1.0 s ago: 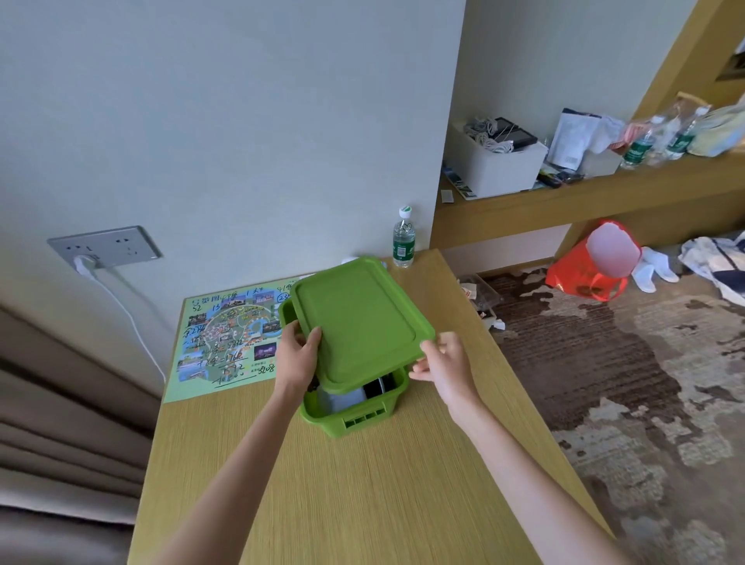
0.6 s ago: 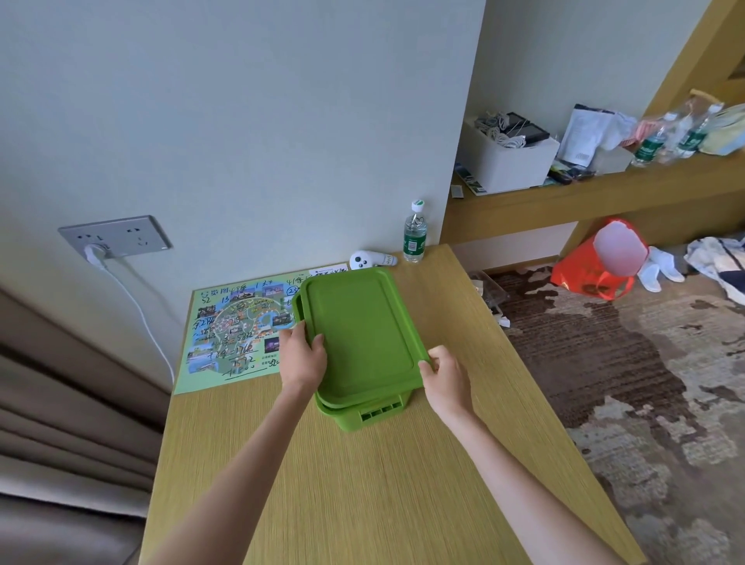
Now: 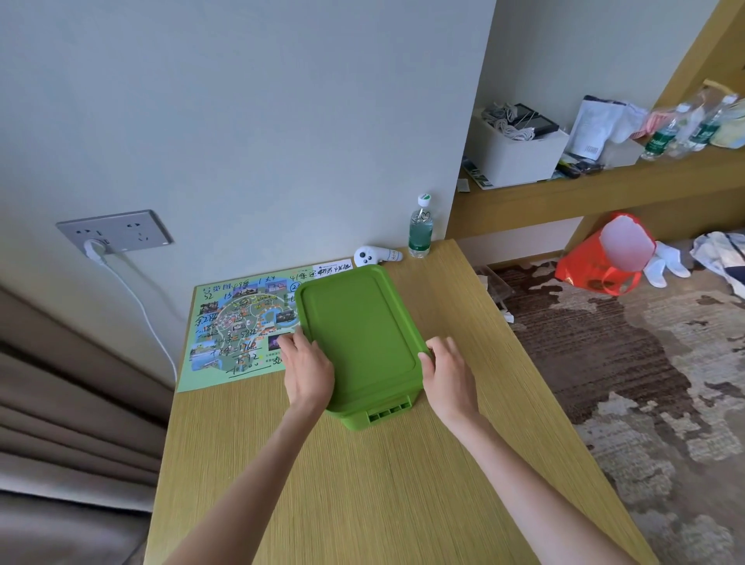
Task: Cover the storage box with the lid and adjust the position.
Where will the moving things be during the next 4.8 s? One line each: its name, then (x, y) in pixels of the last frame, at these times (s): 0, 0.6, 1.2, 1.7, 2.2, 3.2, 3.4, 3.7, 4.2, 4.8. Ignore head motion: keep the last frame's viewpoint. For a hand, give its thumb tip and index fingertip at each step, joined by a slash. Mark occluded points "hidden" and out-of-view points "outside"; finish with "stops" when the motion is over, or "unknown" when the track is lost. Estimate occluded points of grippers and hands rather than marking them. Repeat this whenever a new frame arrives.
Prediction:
green plastic lid: (360, 337) (361, 338) (369, 342) (370, 345) (368, 344) (373, 349) (370, 364) (368, 365) (362, 362) (258, 284)
green plastic storage box: (370, 411) (370, 411) (370, 411) (370, 411) (381, 403) (360, 403) (362, 421) (363, 423) (359, 422) (251, 326)
left hand: (309, 346)/(298, 331) (314, 346)/(301, 334) (319, 297)/(308, 274) (318, 298)/(316, 275) (324, 287)/(319, 275) (296, 318)/(288, 341) (289, 345)/(280, 370) (289, 345)/(271, 358) (287, 344)/(295, 356) (180, 277)/(188, 292)
right hand: (426, 350)/(430, 349) (424, 355)/(427, 354) (369, 294)/(377, 266) (365, 292)/(370, 262) (387, 314)/(395, 298) (439, 321)/(444, 320) (433, 322)/(437, 320) (432, 342)/(444, 339) (432, 352)/(442, 363) (321, 265)/(334, 280)

